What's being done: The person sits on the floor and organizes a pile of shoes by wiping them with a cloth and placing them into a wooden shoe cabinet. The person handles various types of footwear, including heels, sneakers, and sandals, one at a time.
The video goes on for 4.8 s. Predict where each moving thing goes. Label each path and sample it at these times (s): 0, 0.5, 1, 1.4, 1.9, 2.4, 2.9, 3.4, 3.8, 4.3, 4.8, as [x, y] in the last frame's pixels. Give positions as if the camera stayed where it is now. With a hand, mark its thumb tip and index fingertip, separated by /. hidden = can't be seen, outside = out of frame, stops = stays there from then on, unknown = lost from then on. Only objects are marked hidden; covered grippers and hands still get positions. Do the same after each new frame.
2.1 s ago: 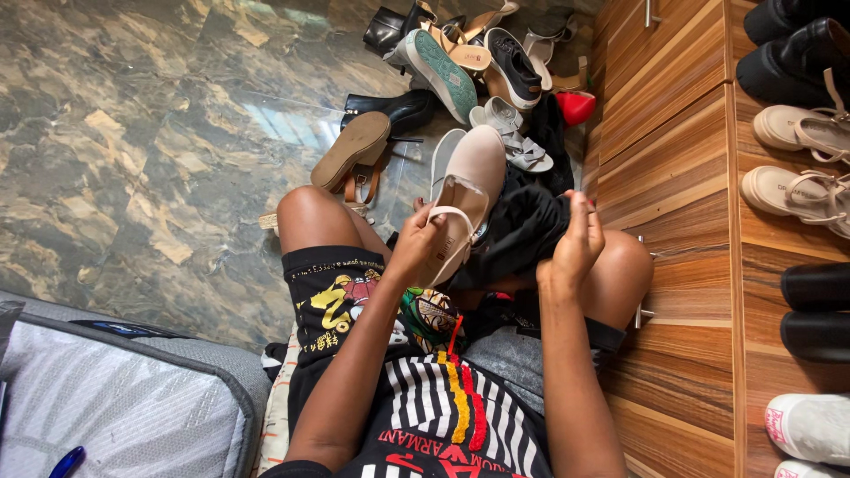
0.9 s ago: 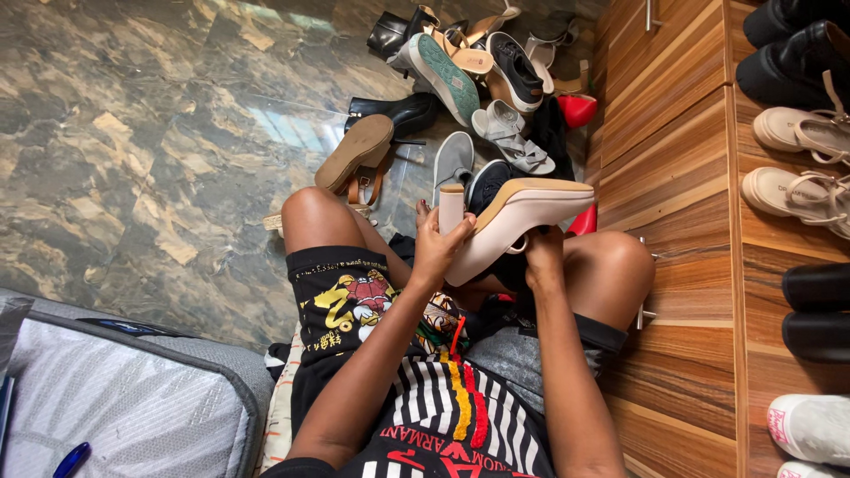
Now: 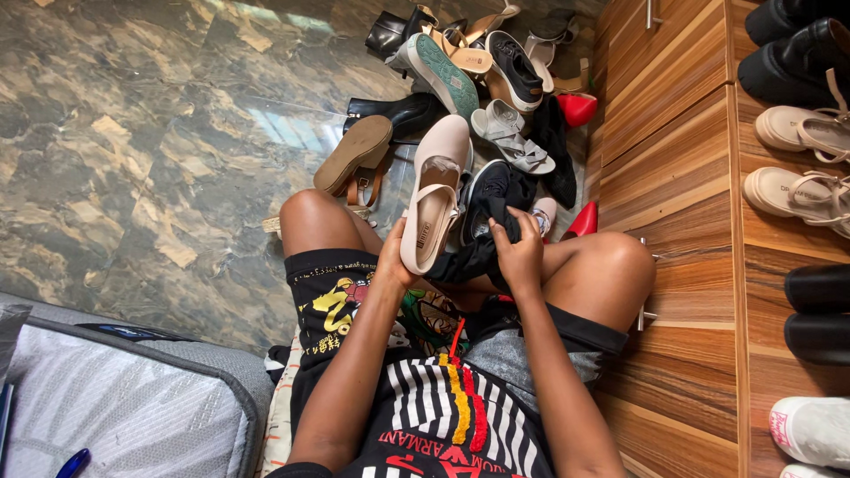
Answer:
pale pink block-heel shoe: [434, 193] [424, 187] [449, 183] [457, 181] [457, 184] [432, 196] [408, 194] [400, 197] [394, 203] stops
pale pink block-heel shoe: [543, 215] [543, 215] [543, 215] [543, 215] [529, 212] [540, 149] [506, 170] [501, 179] [495, 193] [502, 187] [488, 230]
black cloth: [489, 239] [458, 271] [459, 262] [459, 262] [459, 262] [459, 262] [459, 262] [459, 262] [460, 266] [470, 233] [443, 241]
left hand: [407, 216]/[435, 217] [406, 218]/[434, 218] [434, 220]/[451, 227] [439, 217]/[450, 226] [436, 215]/[448, 223] [418, 223]/[435, 228] [396, 209]/[422, 225] [427, 229]/[421, 242] [452, 252]/[452, 250] [504, 260]/[513, 217] [424, 225]/[415, 201]
right hand: [493, 222]/[505, 209] [448, 256]/[451, 242] [486, 202]/[475, 208] [507, 230]/[523, 217] [532, 200]/[539, 200] [580, 182]/[585, 181] [556, 207]/[562, 204] [550, 209]/[558, 207] [541, 215]/[544, 216] [529, 220]/[528, 218] [512, 228]/[519, 220]

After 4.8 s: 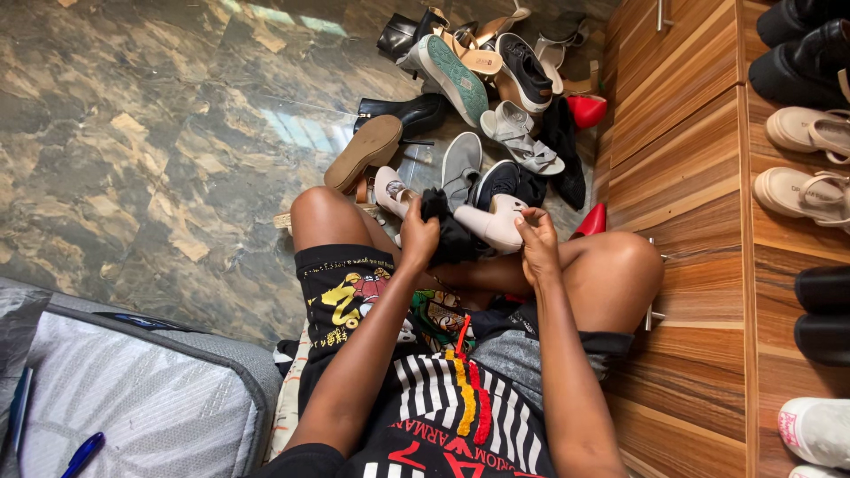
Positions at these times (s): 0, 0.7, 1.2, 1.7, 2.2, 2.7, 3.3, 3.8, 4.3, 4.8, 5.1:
pale pink block-heel shoe: [393, 193] [393, 193] [393, 193] [393, 193] [393, 193] [414, 209] [482, 189] [616, 190] [636, 164] [633, 172] [621, 194]
pale pink block-heel shoe: [494, 222] [515, 225] [535, 215] [516, 181] [463, 195] [384, 166] [447, 162] [521, 174] [539, 200] [527, 212] [522, 221]
black cloth: [449, 232] [474, 233] [462, 243] [454, 282] stops
left hand: [432, 217]/[423, 194] [510, 231]/[516, 209] [456, 208]/[455, 197] [484, 183]/[509, 197] [442, 189]/[469, 190] [352, 163]/[390, 165] [433, 175]/[448, 153] [488, 169]/[522, 176] [556, 248]/[554, 174] [500, 203]/[532, 198] [495, 200]/[529, 199]
right hand: [518, 221]/[525, 212] [529, 206]/[533, 201] [566, 210]/[572, 205] [463, 245]/[467, 240] [533, 158]/[528, 145] [413, 230]/[424, 205] [472, 196]/[483, 189] [584, 178]/[616, 186] [562, 204]/[589, 179] [568, 197]/[622, 167] [575, 202]/[630, 186]

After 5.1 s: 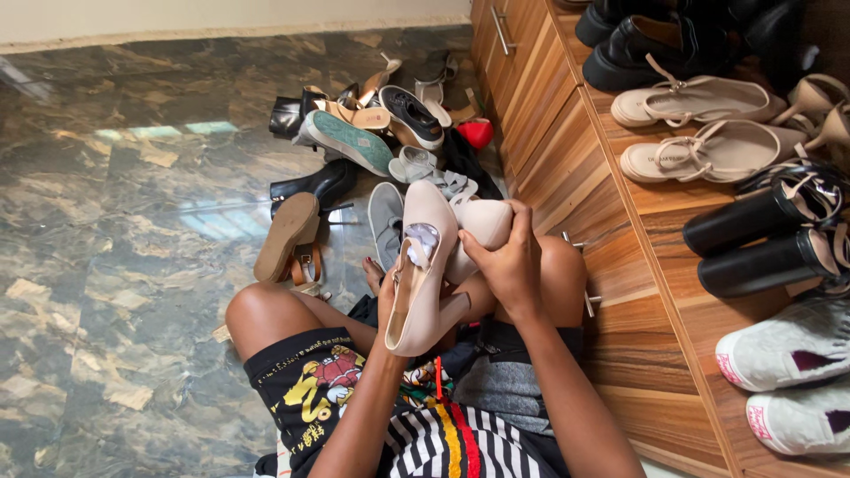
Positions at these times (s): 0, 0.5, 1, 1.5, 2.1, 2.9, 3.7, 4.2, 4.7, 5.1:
pale pink block-heel shoe: [478, 226] [459, 221] [422, 233] [513, 196] [567, 173] outside outside outside outside outside
pale pink block-heel shoe: [421, 268] [356, 249] [278, 287] [296, 268] [348, 242] [392, 16] outside outside outside outside
left hand: [398, 253]/[430, 240] [320, 245]/[359, 234] [236, 286]/[279, 268] [251, 268]/[288, 251] [296, 244]/[351, 228] outside outside outside outside outside
right hand: [463, 234]/[502, 204] [506, 194]/[563, 156] [503, 182]/[554, 129] [542, 159]/[593, 117] [559, 148]/[605, 112] [567, 17]/[607, 3] unknown

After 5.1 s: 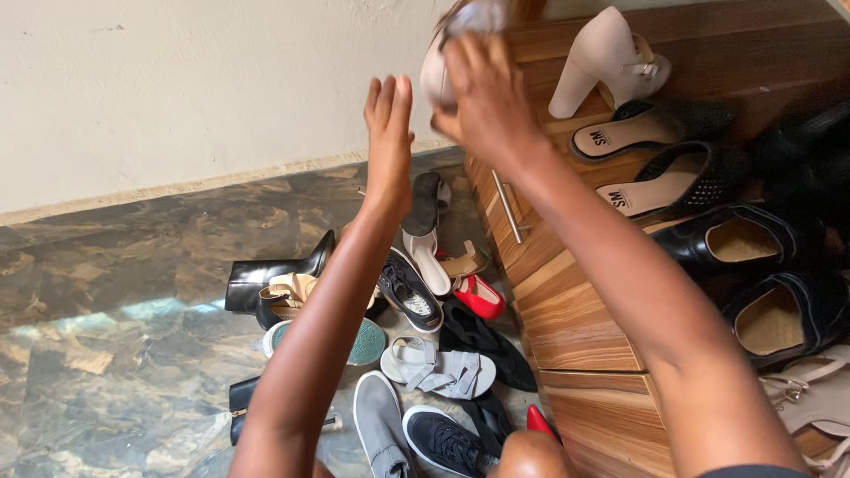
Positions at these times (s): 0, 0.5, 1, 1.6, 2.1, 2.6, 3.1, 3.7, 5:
pale pink block-heel shoe: [607, 64] [607, 64] [607, 64] [607, 64] [607, 64] [607, 64] [607, 64] [574, 44] [586, 39]
pale pink block-heel shoe: [454, 50] [532, 24] [527, 35] [524, 30] [526, 40] [565, 1] [557, 21] stops
left hand: [402, 92]/[393, 81] [434, 337]/[440, 320] [431, 296]/[438, 288] [437, 282]/[446, 275] [432, 282]/[441, 277] [437, 287]/[445, 281] [434, 281]/[443, 277] [460, 264]/[464, 259] [477, 274]/[479, 270]
right hand: [443, 109]/[456, 48] [514, 19]/outside [522, 27]/outside [516, 37]/outside [523, 36]/outside [527, 77]/[538, 66] [538, 74]/outside [543, 53]/outside [565, 52]/outside

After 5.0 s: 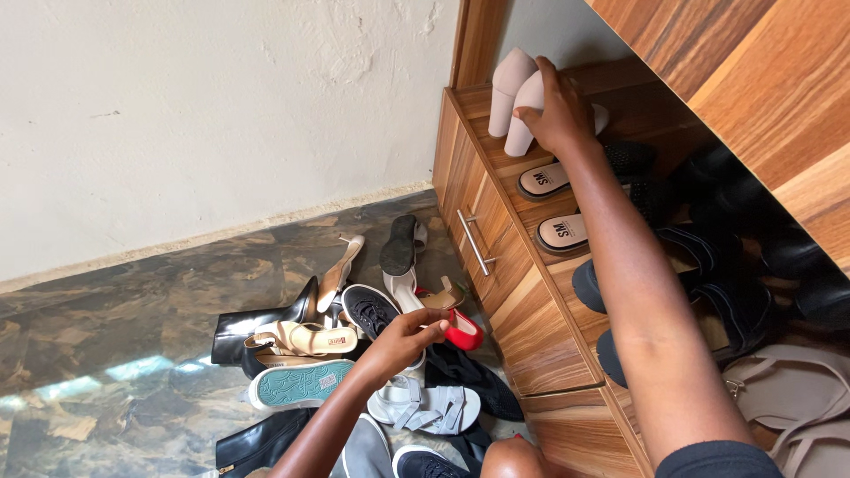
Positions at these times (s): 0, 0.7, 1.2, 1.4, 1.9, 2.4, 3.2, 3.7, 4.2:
pale pink block-heel shoe: [530, 109] [532, 110] [525, 122] [553, 131] [572, 109] [601, 94] [583, 106] [588, 99] [648, 104]
pale pink block-heel shoe: [509, 85] [509, 85] [509, 85] [509, 85] [541, 68] [579, 48] [568, 82] [575, 76] [631, 83]
left hand: [447, 324]/[450, 317] [444, 333]/[448, 324] [480, 319]/[471, 307] [566, 263]/[558, 233] [575, 219]/[550, 183] [567, 202]/[540, 169] [562, 196]/[537, 165] stops
right hand: [517, 115]/[544, 55] [520, 113]/[550, 54] [515, 123]/[536, 53] [507, 114]/[499, 59] [507, 137]/[514, 116] [535, 121]/[541, 97] [570, 53]/[587, 20] [584, 35]/[603, 30] [653, 31]/[670, 31]

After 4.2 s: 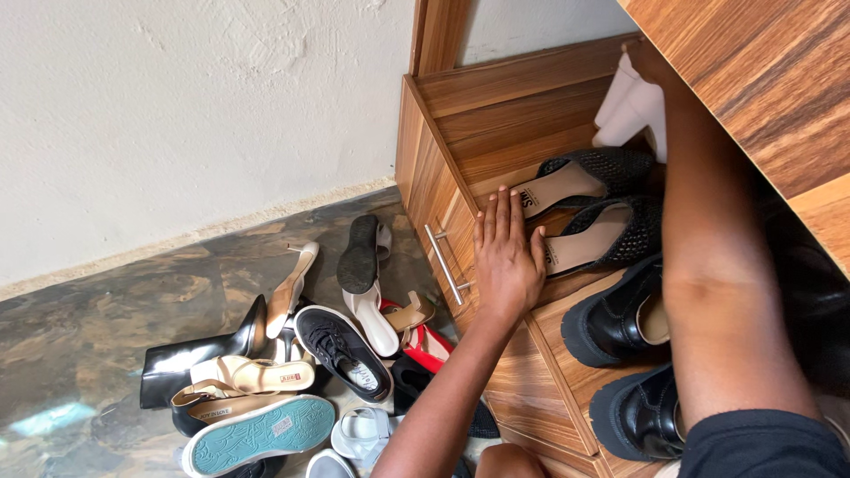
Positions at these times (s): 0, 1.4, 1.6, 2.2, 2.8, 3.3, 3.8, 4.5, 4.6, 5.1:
pale pink block-heel shoe: [635, 114] [698, 105] [700, 107] [714, 106] [760, 232] hidden hidden hidden hidden hidden
pale pink block-heel shoe: [616, 90] [667, 64] [672, 64] [681, 60] [731, 214] hidden hidden hidden hidden hidden
left hand: [539, 227]/[511, 190] [538, 229]/[512, 192] [538, 229]/[512, 191] [544, 227]/[518, 189] [561, 263]/[531, 210] [531, 430]/[515, 390] outside outside outside outside
right hand: [642, 29]/[660, 28] [615, 123]/[625, 93] [619, 124]/[636, 83] [626, 119]/[639, 96] [555, 332]/[571, 306] outside outside outside outside outside

